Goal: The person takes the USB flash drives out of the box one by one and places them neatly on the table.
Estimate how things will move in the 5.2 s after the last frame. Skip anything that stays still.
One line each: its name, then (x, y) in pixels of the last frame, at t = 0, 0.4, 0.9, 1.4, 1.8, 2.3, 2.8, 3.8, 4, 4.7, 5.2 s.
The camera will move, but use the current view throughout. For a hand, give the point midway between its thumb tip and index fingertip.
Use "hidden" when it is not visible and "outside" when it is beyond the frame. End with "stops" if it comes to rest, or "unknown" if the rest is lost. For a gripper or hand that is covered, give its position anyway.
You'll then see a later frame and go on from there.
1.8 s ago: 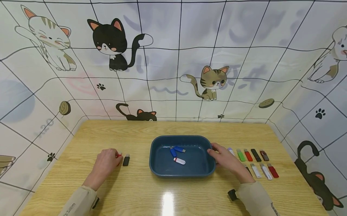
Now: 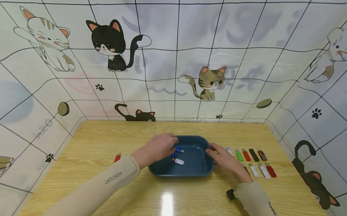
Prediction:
white USB flash drive with red trim: (178, 161) (178, 161) (178, 161) (178, 162) (177, 162) hidden hidden hidden hidden hidden (159, 150)
left hand: (178, 148) (185, 160) (185, 161) (186, 160) (181, 162) (183, 163) (181, 163) (180, 161) (179, 159) (170, 156) (161, 153)

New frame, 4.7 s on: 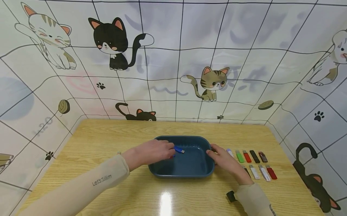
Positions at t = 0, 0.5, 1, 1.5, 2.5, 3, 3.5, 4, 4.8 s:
white USB flash drive with red trim: hidden (160, 151) (143, 146) (128, 147) (112, 153) (109, 158) stops
left hand: (171, 157) (162, 153) (147, 149) (131, 149) (115, 155) (112, 158) (112, 158) (112, 156) (155, 141)

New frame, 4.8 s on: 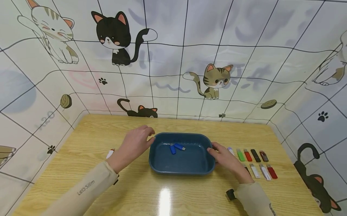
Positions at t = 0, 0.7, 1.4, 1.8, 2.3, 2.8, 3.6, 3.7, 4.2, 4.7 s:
blue USB flash drive: (173, 149) (173, 149) hidden hidden hidden hidden hidden hidden hidden (161, 144)
dark teal plastic box: (182, 154) (180, 155) (176, 158) stops
left hand: (156, 137) (174, 144) (171, 147) (172, 149) (172, 150) (172, 151) (171, 149) (170, 149) (168, 149) (162, 146)
right hand: (209, 147) (207, 149) (203, 151) stops

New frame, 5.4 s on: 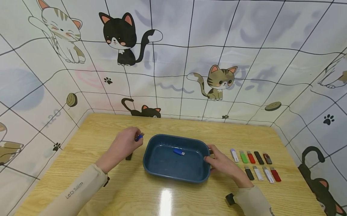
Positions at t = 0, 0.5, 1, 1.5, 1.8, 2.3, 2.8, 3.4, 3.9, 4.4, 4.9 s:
blue USB flash drive: (139, 137) (123, 137) (110, 142) (106, 148) (105, 149) (105, 150) stops
left hand: (142, 139) (126, 139) (113, 145) (108, 149) (108, 151) (108, 151) (110, 143) (144, 136) (171, 147) (183, 156) (186, 156)

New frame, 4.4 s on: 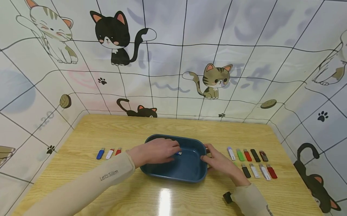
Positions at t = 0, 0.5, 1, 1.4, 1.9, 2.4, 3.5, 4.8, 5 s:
blue USB flash drive: (178, 153) hidden hidden hidden hidden hidden hidden (139, 144) (129, 142)
left hand: (179, 156) (183, 155) (183, 153) (181, 151) (180, 152) (180, 153) (175, 151) (141, 145) (132, 143)

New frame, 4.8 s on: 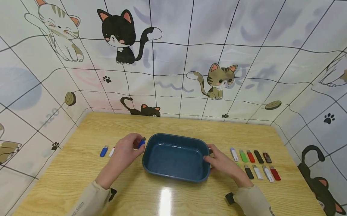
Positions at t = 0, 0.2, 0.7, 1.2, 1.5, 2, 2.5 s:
blue USB flash drive: (142, 142) (132, 141) (114, 139) (101, 143) (98, 146) (96, 148) (96, 149)
left hand: (145, 143) (135, 142) (117, 141) (104, 145) (100, 147) (97, 150) (97, 151)

